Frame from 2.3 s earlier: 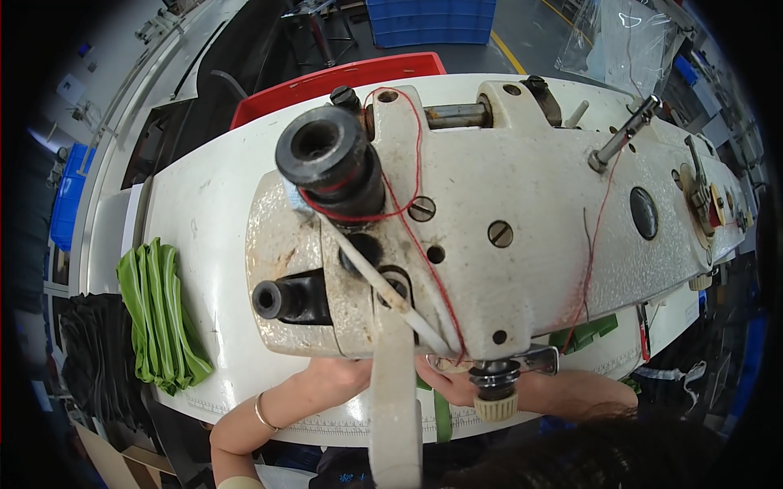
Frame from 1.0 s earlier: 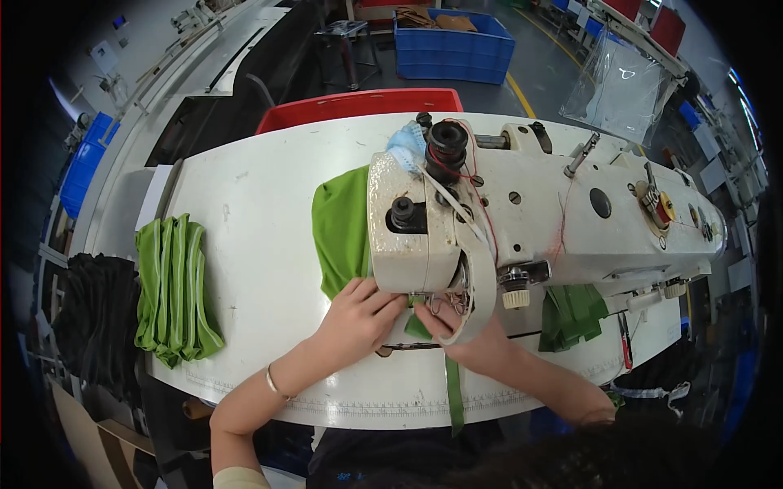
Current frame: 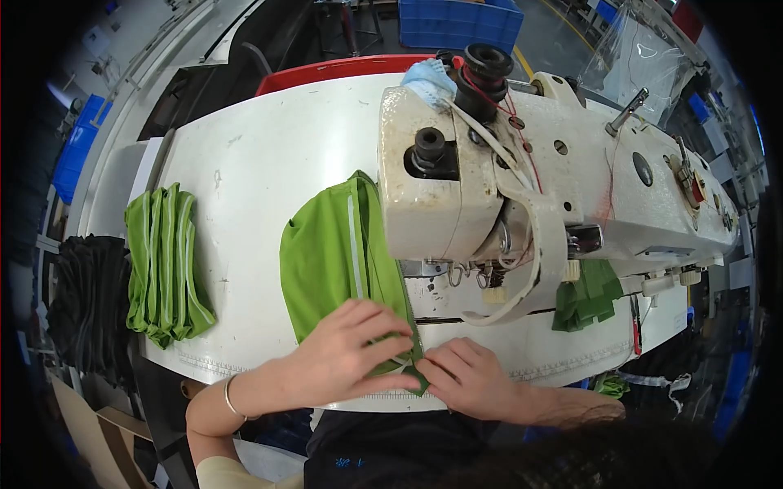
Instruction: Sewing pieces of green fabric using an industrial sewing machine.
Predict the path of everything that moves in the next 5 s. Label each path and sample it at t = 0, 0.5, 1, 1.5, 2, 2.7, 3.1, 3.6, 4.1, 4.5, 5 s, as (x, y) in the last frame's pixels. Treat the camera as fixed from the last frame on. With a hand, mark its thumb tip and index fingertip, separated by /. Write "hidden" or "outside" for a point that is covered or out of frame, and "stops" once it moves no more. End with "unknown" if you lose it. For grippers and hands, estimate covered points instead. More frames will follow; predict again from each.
green fabric piece with grey stripe: (345, 267) (347, 256) (353, 246) (358, 237) (364, 227) (332, 253) (328, 255) (328, 257) (333, 251) (309, 223) (318, 283)
dark green fabric strip: (416, 350) (416, 331) hidden hidden hidden (428, 351) (431, 349) (427, 348) (427, 330) (420, 338) (413, 374)
left hand: (403, 375)/(407, 346) (394, 343)/(400, 326) (433, 307)/(430, 280) (426, 308)/(422, 276) (412, 321)/(416, 277) (406, 344)/(412, 297) (408, 345)/(413, 297) (410, 338)/(417, 289) (395, 334)/(417, 298) (356, 268)/(369, 251) (385, 334)/(406, 310)

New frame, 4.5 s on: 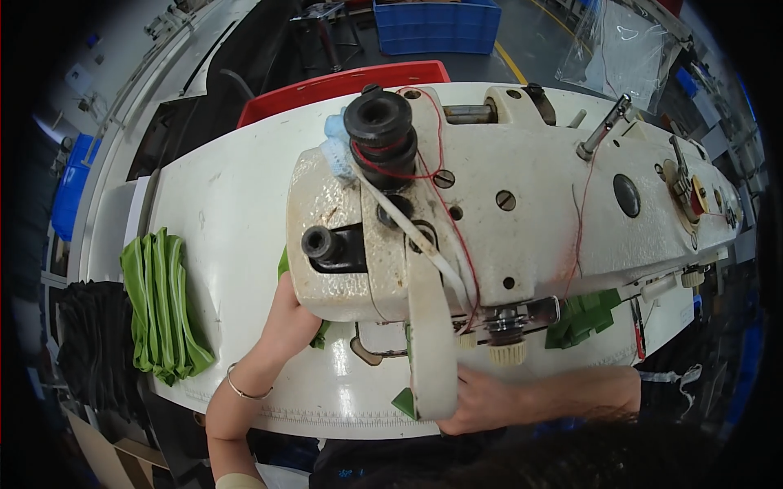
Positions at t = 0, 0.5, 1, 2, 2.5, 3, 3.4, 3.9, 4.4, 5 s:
green fabric piece with grey stripe: (286, 264) (301, 322) (324, 345) hidden hidden hidden hidden hidden (309, 254) (319, 208)
dark green fabric strip: (409, 367) (403, 402) (405, 390) (409, 365) (428, 388) (445, 408) (446, 407) (446, 407) (445, 399) (449, 382)
left hand: (336, 305)/(349, 286) (370, 368)/(388, 345) (368, 389)/(384, 367) (384, 356)/(400, 338) (370, 342)/(383, 324) (378, 351)/(387, 325) (383, 352)/(387, 325) (378, 352)/(393, 328) (377, 344)/(400, 316) (374, 299)/(379, 278)
right hand: (439, 404)/(427, 381) (432, 417)/(421, 390) (435, 412)/(426, 386) (433, 375)/(423, 356) (442, 361)/(439, 351) (436, 360)/(439, 355) (445, 358)/(445, 349) (425, 358)/(432, 348) (436, 336)/(430, 315) (432, 310)/(417, 297)

